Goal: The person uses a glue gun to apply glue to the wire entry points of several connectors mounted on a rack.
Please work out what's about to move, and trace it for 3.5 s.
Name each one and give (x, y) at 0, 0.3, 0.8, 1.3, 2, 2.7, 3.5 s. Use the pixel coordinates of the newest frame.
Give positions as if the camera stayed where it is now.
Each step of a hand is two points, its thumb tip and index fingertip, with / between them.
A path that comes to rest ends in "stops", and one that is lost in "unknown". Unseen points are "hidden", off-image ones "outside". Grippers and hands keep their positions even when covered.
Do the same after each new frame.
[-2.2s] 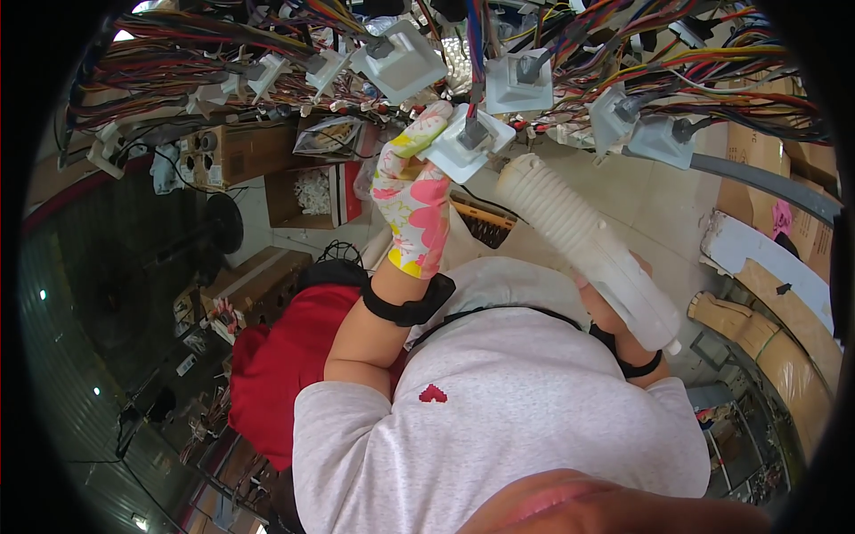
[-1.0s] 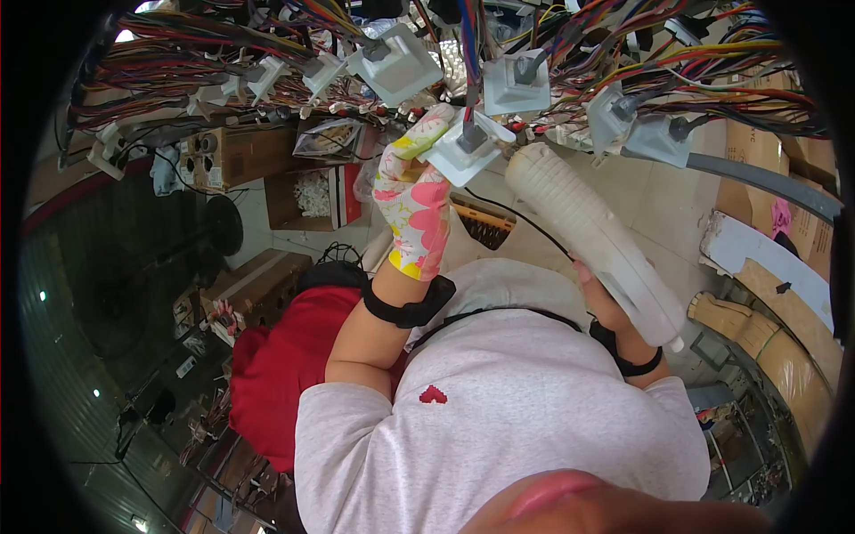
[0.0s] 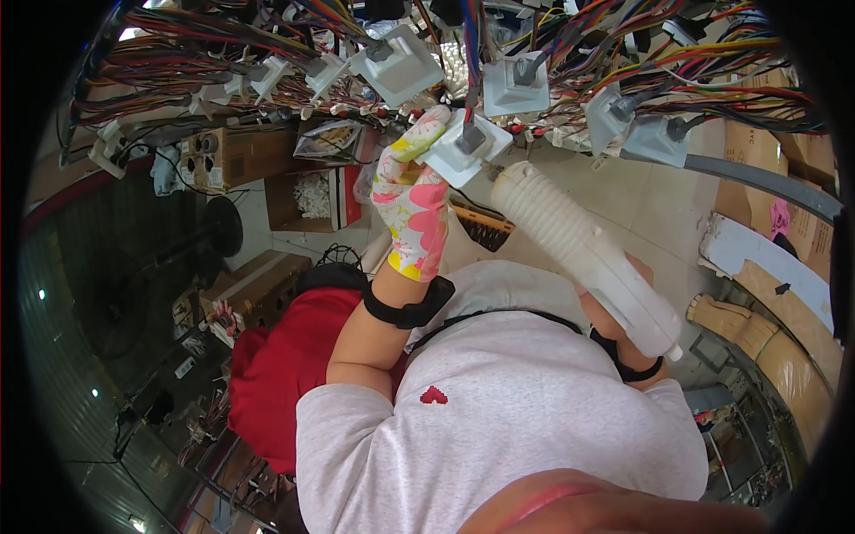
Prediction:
white glue gun: (588, 258) (589, 257) (604, 243) (603, 243) (600, 255) (628, 243) (636, 244)
white square connector with wires: (465, 148) (464, 147) (463, 146) (463, 146) (470, 131) (459, 90) (459, 90)
white square connector with wires: (516, 85) (516, 85) (516, 85) (516, 85) (516, 85) (516, 85) (544, 127)
right hand: (584, 281)/(583, 261) (582, 280)/(584, 259) (587, 274)/(591, 252) (587, 273)/(591, 251) (579, 293)/(582, 261) (608, 282)/(609, 251) (612, 287)/(617, 240)

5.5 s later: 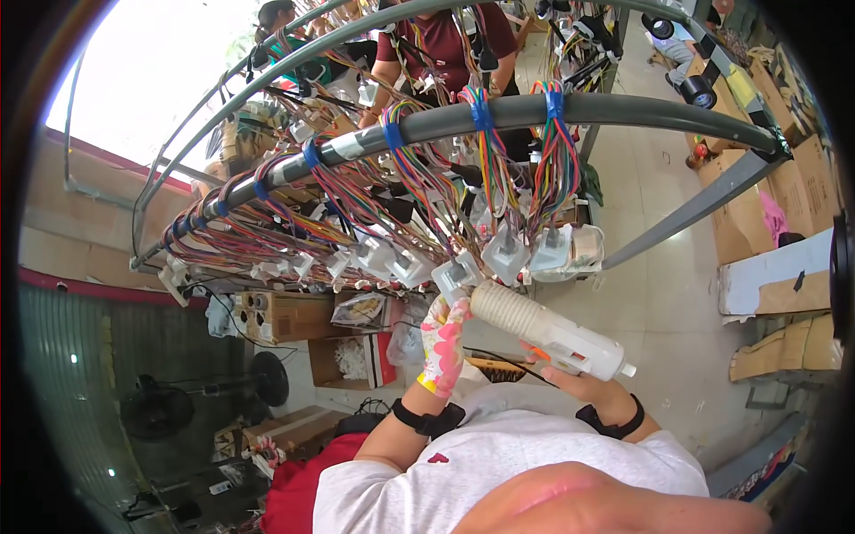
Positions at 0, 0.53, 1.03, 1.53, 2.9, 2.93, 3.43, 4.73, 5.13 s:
white glue gun: (550, 334) (548, 348) (539, 352) (537, 352) (536, 354) (536, 354) (536, 353) (549, 344) (551, 343)
right hand: (544, 371)/(537, 334) (544, 380)/(541, 354) (529, 378)/(528, 358) (529, 371)/(524, 362) (529, 371)/(524, 361) (530, 370)/(525, 360) (529, 369)/(526, 359) (542, 363)/(541, 362) (543, 363)/(542, 361)

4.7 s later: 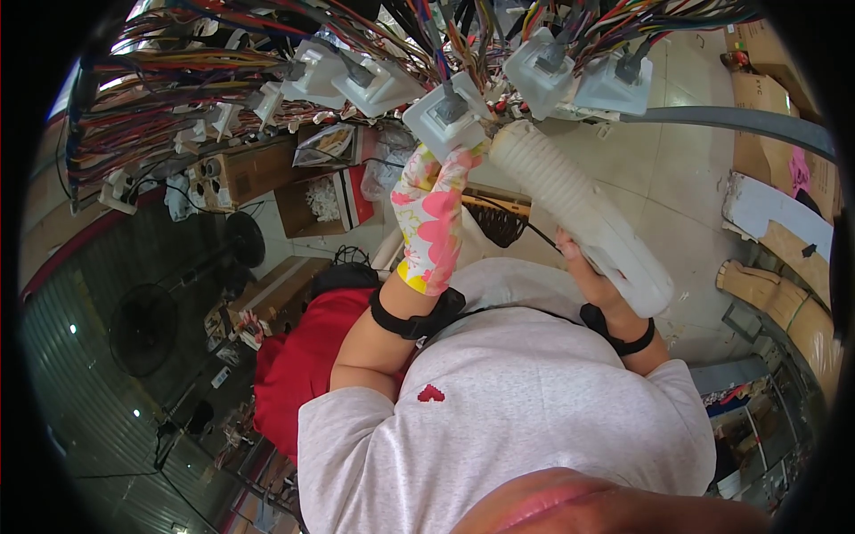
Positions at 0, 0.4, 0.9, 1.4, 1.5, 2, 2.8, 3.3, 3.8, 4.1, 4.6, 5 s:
white square connector with wires: (448, 117) (447, 118) (448, 119) (456, 119) (462, 120) stops
left hand: (463, 158)/(461, 139) (463, 158)/(461, 140) (464, 158)/(461, 134) (445, 162)/(451, 147) (444, 157)/(452, 149) (440, 153)/(451, 151) (439, 159)/(452, 146) (443, 160)/(450, 153) (441, 160)/(450, 143) (438, 155)/(448, 133) (438, 156)/(449, 136) (440, 165)/(446, 144)
right hand: (571, 242)/(569, 240) (571, 242)/(571, 239) (572, 245)/(569, 241) (564, 258)/(564, 237) (564, 258)/(564, 237) (562, 259)/(564, 238) (565, 256)/(565, 240) (566, 254)/(564, 237) (576, 246)/(572, 236) (577, 243)/(574, 237) (574, 248)/(571, 241) (568, 255)/(564, 238)

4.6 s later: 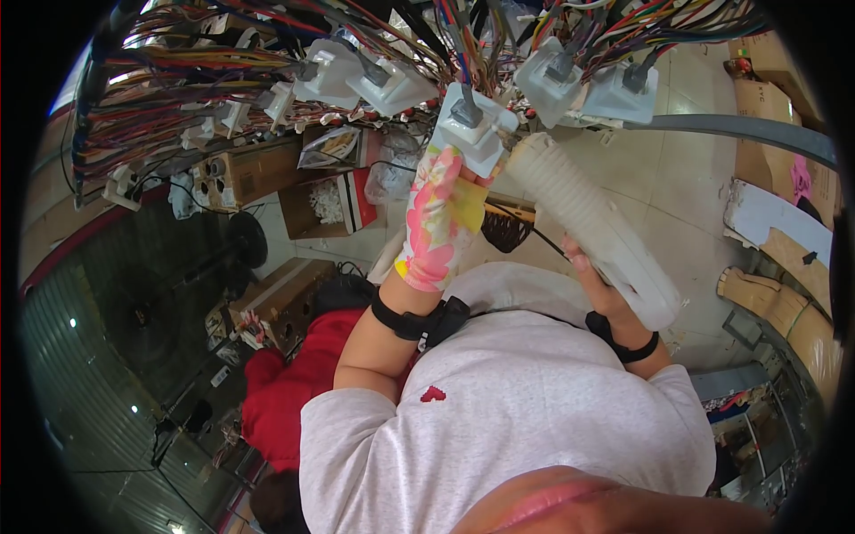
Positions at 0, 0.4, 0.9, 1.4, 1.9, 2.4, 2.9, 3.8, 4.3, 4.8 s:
white glue gun: (597, 230) (583, 236) (603, 243) (604, 250) (597, 245) (597, 240) (596, 243) (599, 240) (596, 244) (593, 248)
white square connector with wires: (474, 127) (472, 126) (480, 139) (461, 150) stops
left hand: (446, 160)/(457, 141) (448, 169)/(454, 149) (455, 155)/(474, 133) (473, 147)/(492, 132) (484, 157)/(501, 140) stops
right hand: (579, 254)/(575, 246) (573, 260)/(569, 243) (587, 272)/(584, 244) (590, 276)/(588, 250) (585, 271)/(582, 254) (584, 260)/(584, 246) (584, 267)/(587, 244) (588, 259)/(587, 238) (587, 263)/(589, 242) (583, 275)/(585, 248)

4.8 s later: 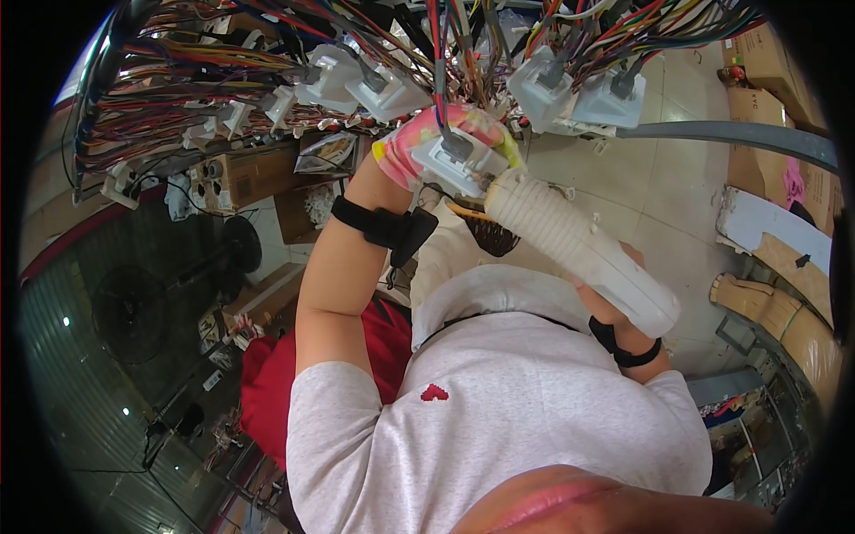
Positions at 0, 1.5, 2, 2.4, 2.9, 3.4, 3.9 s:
left hand: (474, 158)/(491, 143) (445, 151)/(479, 135) (423, 127)/(456, 112) (423, 130)/(451, 110) (427, 128)/(451, 111) (427, 125)/(457, 107) (432, 129)/(462, 113)
right hand: (573, 275)/(575, 249) (576, 290)/(574, 269) (576, 286)/(570, 260) (567, 295)/(574, 259) (571, 282)/(568, 267) stops

